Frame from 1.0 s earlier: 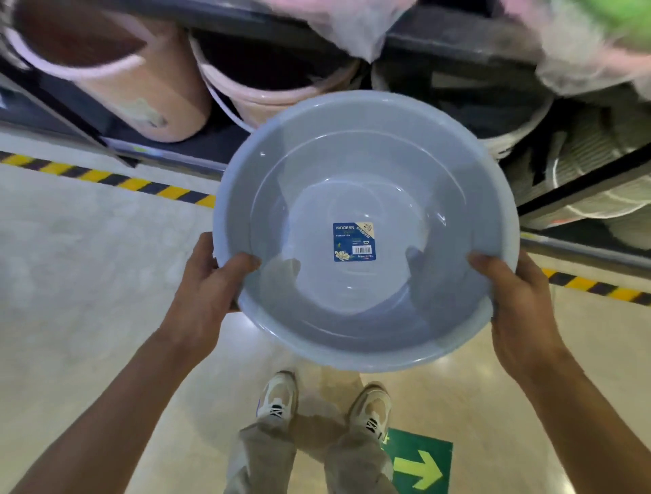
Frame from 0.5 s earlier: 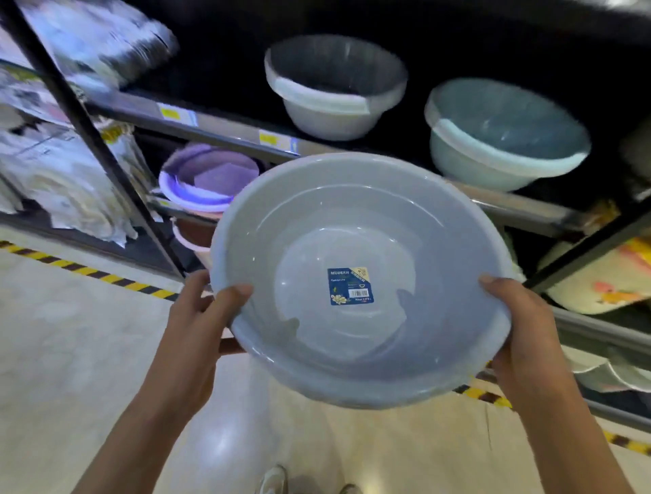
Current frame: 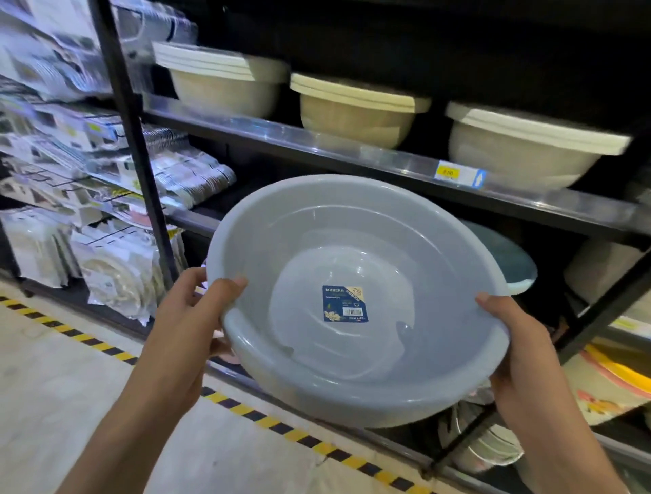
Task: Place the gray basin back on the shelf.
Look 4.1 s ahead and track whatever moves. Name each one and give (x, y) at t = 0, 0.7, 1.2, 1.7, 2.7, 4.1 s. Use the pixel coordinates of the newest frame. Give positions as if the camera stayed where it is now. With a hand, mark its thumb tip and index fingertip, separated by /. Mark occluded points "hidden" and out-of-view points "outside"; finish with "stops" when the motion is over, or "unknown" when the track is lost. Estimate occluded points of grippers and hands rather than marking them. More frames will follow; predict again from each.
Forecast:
gray plastic basin: (356, 299) (246, 252) (201, 215) (201, 186) (235, 188) (232, 182)
left hand: (238, 284)/(243, 274) (140, 236)/(149, 237) (123, 209)/(124, 214) (146, 177)/(146, 176) (196, 172)/(204, 170) (200, 178)/(202, 186)
right hand: (475, 299)/(459, 292) (347, 245)/(344, 244) (268, 204)/(267, 206) (252, 193)/(252, 188) (274, 194)/(282, 191) (247, 190)/(265, 204)

